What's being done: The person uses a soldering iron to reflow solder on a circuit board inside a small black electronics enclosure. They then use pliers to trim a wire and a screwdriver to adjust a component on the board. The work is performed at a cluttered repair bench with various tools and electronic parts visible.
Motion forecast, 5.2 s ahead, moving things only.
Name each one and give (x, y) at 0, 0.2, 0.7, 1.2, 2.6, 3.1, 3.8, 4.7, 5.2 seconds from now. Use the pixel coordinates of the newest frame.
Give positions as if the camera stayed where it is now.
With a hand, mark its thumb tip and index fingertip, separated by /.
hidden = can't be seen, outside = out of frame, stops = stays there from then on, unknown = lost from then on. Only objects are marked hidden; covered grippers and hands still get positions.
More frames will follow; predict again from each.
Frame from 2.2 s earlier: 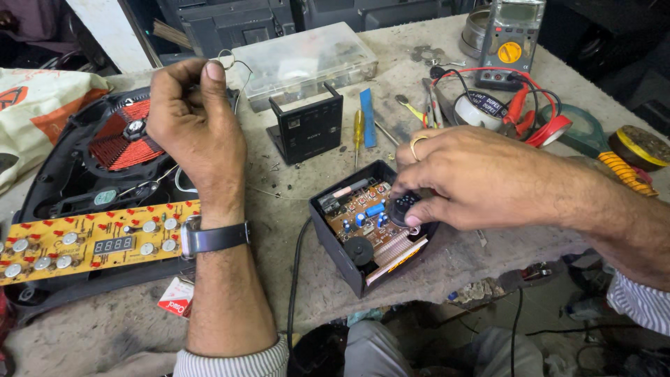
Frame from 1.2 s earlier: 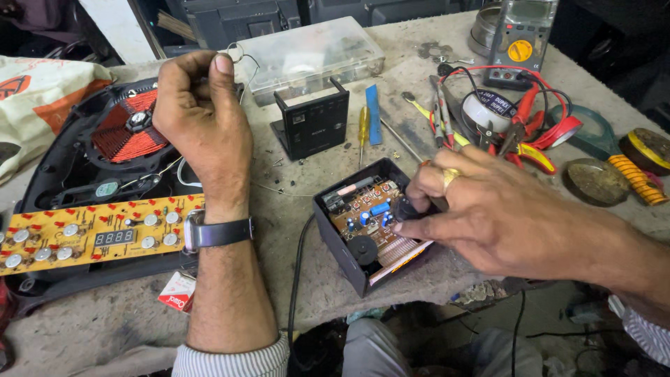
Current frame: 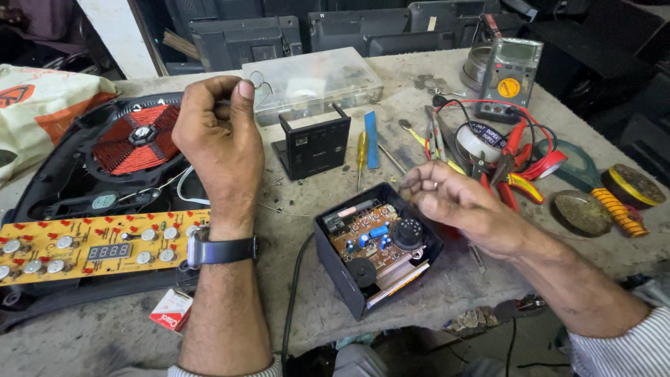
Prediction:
thin pale wire: (260, 80) (265, 81) (277, 85) (276, 88) (278, 91) (280, 90) (276, 93) stops
left hand: (247, 82)/(239, 88) (254, 82)/(245, 88) (269, 87)/(259, 92) (268, 88)/(258, 91) (268, 93)/(262, 100) (271, 90)/(263, 95) (263, 89)/(256, 92) stops
right hand: (425, 203)/(404, 185) (407, 212)/(401, 189) (402, 202)/(414, 194) (424, 213)/(417, 195) (411, 251)/(414, 213) (418, 248)/(394, 224) (416, 250)/(395, 219) (409, 253)/(397, 213) (412, 253)/(407, 218)

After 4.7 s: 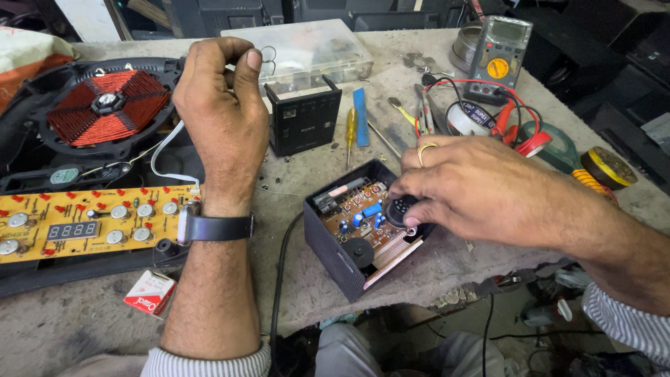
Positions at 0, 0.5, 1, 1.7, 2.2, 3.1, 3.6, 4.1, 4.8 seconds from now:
round black tuning dial: (401, 210) (400, 212) (401, 209) (401, 208) (400, 208) (394, 212) (396, 203) (393, 195) (395, 208)
left hand: (254, 53)/(248, 55) (255, 55)/(248, 56) (256, 52)/(249, 54) (255, 52)/(249, 51) (254, 57)/(248, 57) (256, 64)/(251, 60) (250, 64)/(247, 56) (258, 64)/(255, 63) (264, 63)/(256, 62)
right hand: (404, 230)/(391, 190) (406, 229)/(401, 195) (408, 225)/(393, 189) (406, 226)/(400, 188) (409, 222)/(397, 189) (407, 226)/(384, 197) (395, 230)/(388, 186) (376, 218)/(372, 185) (393, 232)/(394, 192)

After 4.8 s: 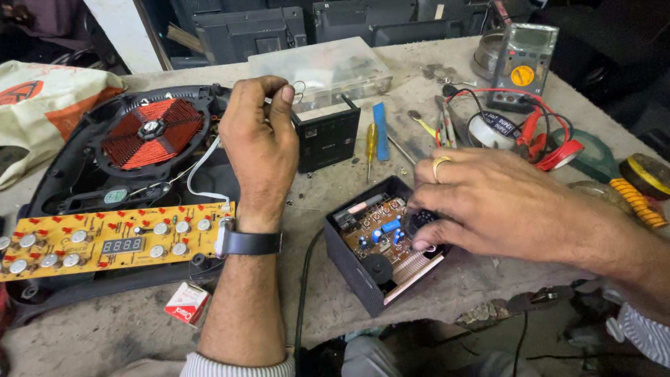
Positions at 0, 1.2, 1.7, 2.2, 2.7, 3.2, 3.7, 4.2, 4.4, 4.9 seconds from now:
thin pale wire: (299, 89) (255, 153) (288, 122) (322, 91) stops
left hand: (287, 87)/(280, 87) (349, 100)/(343, 93) (318, 90)/(311, 88) stops
right hand: (419, 250)/(419, 208) (423, 185)/(392, 168) (441, 228)/(418, 207) (429, 238)/(416, 207) (428, 247)/(419, 212) (438, 242)/(411, 216) (434, 242)/(413, 214) stops

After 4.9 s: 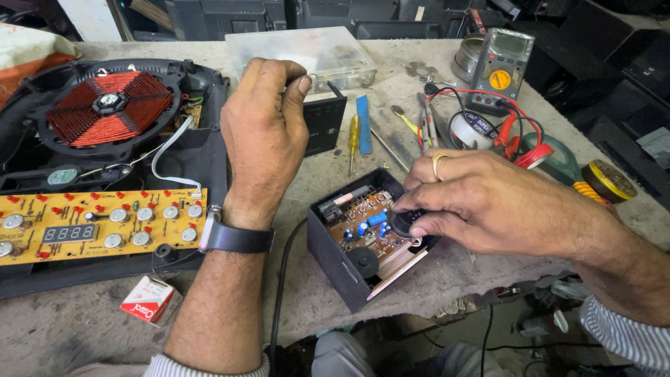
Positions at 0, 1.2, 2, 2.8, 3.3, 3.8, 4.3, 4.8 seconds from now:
thin pale wire: (314, 78) hidden hidden (272, 141) (275, 137) stops
left hand: (304, 80)/(299, 77) (305, 82)/(300, 77) (305, 81)/(300, 77) (358, 102)/(351, 95) (362, 109)/(357, 104) (379, 123)/(373, 118) stops
right hand: (419, 237)/(398, 207) (419, 238)/(400, 208) (441, 233)/(430, 150) (438, 244)/(416, 238) (438, 244)/(423, 223) (435, 244)/(418, 221) (437, 244)/(410, 224) (441, 239)/(415, 214)

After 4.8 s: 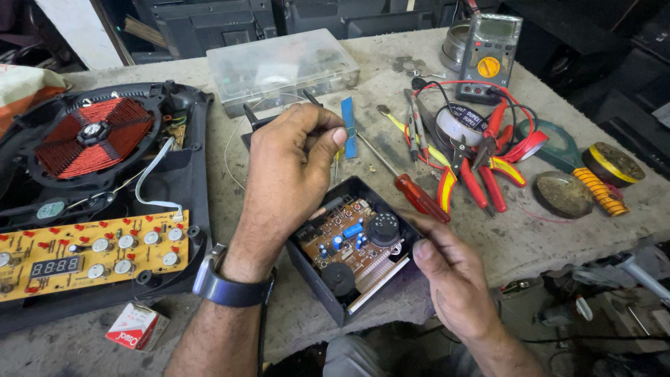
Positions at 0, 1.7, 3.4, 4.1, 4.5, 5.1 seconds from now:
open black enclosure with circuit board: (352, 248) (352, 245) (351, 249) (359, 247) (365, 248) (369, 245)
thin pale wire: (225, 157) (240, 177) stops
right hand: (421, 245)/(396, 219) (419, 239)/(394, 220) (422, 241)/(399, 220) (430, 241)/(406, 224) (439, 243)/(406, 224) (442, 243)/(411, 219)

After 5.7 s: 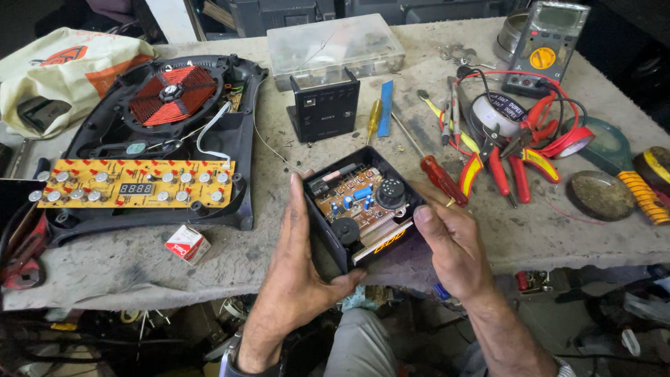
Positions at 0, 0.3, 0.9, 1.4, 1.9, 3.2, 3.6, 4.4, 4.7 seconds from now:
black Sony cover panel: (326, 110) (326, 110) (326, 110) (326, 110) (326, 110) (326, 110) (326, 110) (323, 98) (321, 81)
left hand: (362, 276)/(288, 174) (361, 275)/(288, 172) (361, 273)/(288, 171) (360, 275)/(288, 169) (357, 273)/(286, 171) (357, 272)/(285, 169) (356, 268)/(288, 169) (313, 100)/(278, 71) (309, 77)/(297, 59)
right hand: (422, 207)/(399, 187) (421, 208)/(403, 186) (421, 208)/(405, 187) (420, 208)/(407, 188) (419, 210)/(407, 193) (417, 208)/(399, 194) (418, 207)/(402, 193) (450, 200)/(423, 183) (450, 202)/(427, 185)

